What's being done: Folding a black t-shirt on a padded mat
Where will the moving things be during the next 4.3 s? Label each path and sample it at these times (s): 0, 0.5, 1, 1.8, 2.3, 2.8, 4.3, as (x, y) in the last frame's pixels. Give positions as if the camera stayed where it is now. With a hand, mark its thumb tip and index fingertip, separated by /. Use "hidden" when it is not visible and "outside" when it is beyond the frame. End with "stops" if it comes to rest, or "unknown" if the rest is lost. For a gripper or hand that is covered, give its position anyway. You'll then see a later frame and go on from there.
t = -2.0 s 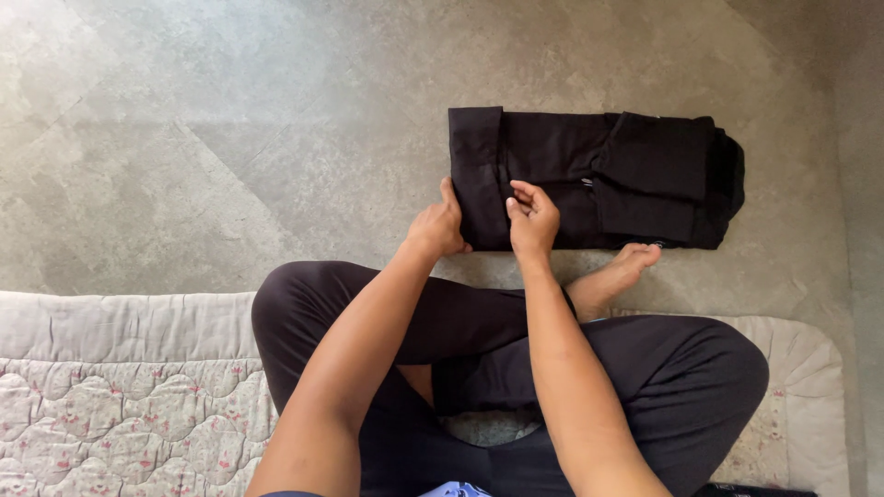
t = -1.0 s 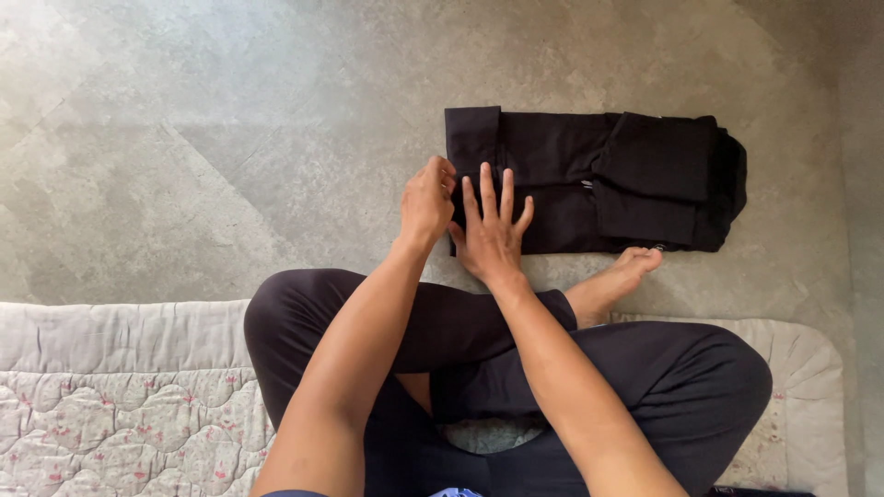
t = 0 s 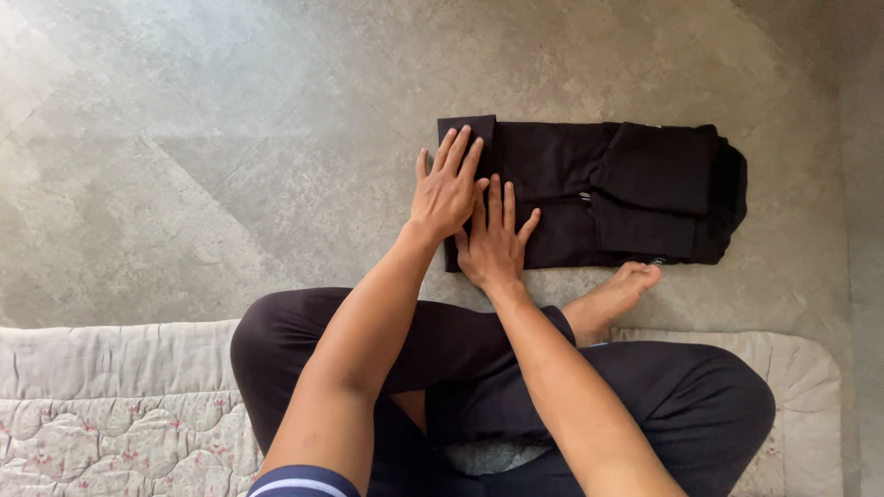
black t-shirt: (591, 193) (595, 186) (596, 185) (599, 193) (597, 192) (595, 198) (546, 212)
left hand: (486, 181)/(478, 141) (493, 121)/(487, 110) (496, 122)/(490, 119) (496, 170)/(499, 133) (494, 162)/(497, 126) (445, 191)/(439, 184) (408, 198)/(403, 179)
right hand: (458, 225)/(476, 190) (457, 220)/(478, 181) (459, 219)/(480, 180) (460, 225)/(486, 186) (458, 226)/(487, 189) (479, 219)/(497, 187) (446, 225)/(443, 203)

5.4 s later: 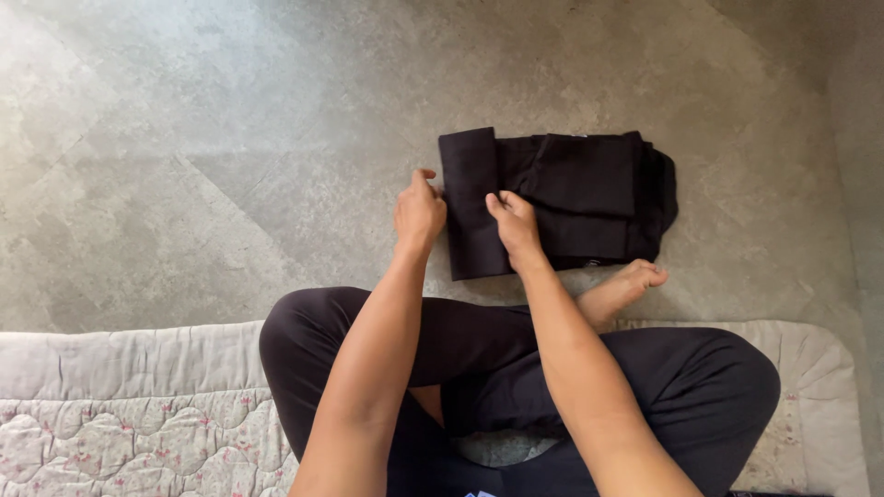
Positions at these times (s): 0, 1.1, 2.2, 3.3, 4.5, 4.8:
black t-shirt: (557, 202) (515, 201) (504, 204) (490, 199) stops
left hand: (435, 188)/(431, 180) (419, 186)/(422, 179) (434, 156)/(457, 174) (452, 174)/(418, 179) (487, 181)/(450, 137) (469, 163)/(452, 127)
right hand: (490, 198)/(490, 197) (509, 186)/(522, 182) (506, 188)/(521, 183) (547, 186)/(556, 178) (465, 225)/(488, 179) (464, 220)/(496, 175)

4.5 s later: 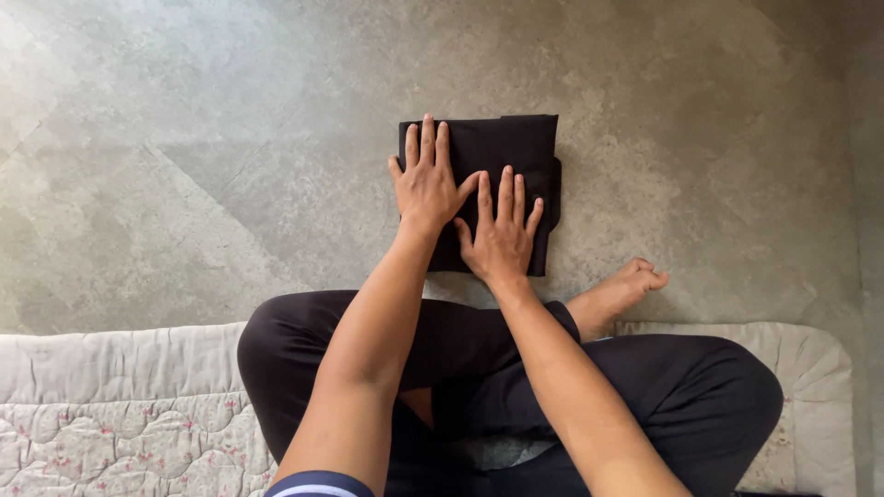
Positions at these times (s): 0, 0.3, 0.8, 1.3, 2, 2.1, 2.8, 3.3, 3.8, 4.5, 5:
black t-shirt: (481, 191) (483, 189) (481, 190) (492, 166) (494, 161) (494, 164) (492, 170) (494, 167) (493, 163) (472, 200) (470, 199)
left hand: (482, 176)/(442, 127) (462, 157)/(445, 117) (415, 196)/(403, 174) (414, 209)/(410, 173) (413, 210)/(403, 193) (413, 212)/(404, 194) (432, 253)/(409, 211) (486, 191)/(453, 144) (491, 161)/(456, 113) (471, 172)/(445, 132) (480, 165)/(432, 124)
right hand: (457, 224)/(483, 175) (457, 218)/(492, 170) (533, 204)/(550, 182) (538, 211)/(569, 201) (540, 215)/(562, 208) (534, 219)/(561, 209) (499, 214)/(524, 184) (439, 242)/(459, 202) (433, 242)/(456, 200) (455, 226)/(477, 191) (454, 229)/(477, 183)

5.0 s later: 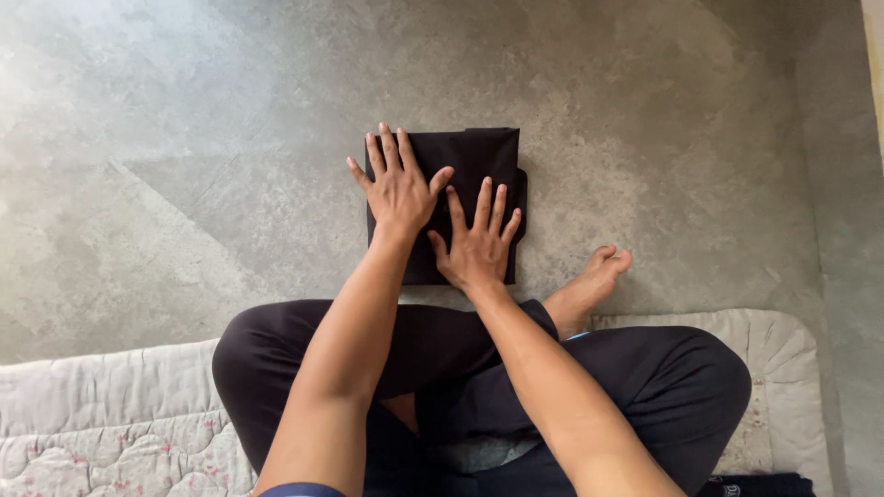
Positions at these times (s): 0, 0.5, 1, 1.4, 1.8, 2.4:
black t-shirt: (445, 206) (438, 207) (443, 208) (444, 204) (440, 185) (442, 177)
left hand: (452, 172)/(404, 134) (524, 201)/(506, 145) (518, 206)/(496, 151) (492, 280)/(476, 212) (496, 278)/(485, 203) (475, 253)/(488, 203)
right hand: (430, 237)/(451, 190) (431, 243)/(459, 192) (436, 240)/(463, 194) (530, 217)/(549, 203) (504, 221)/(516, 217) (499, 225)/(518, 215)

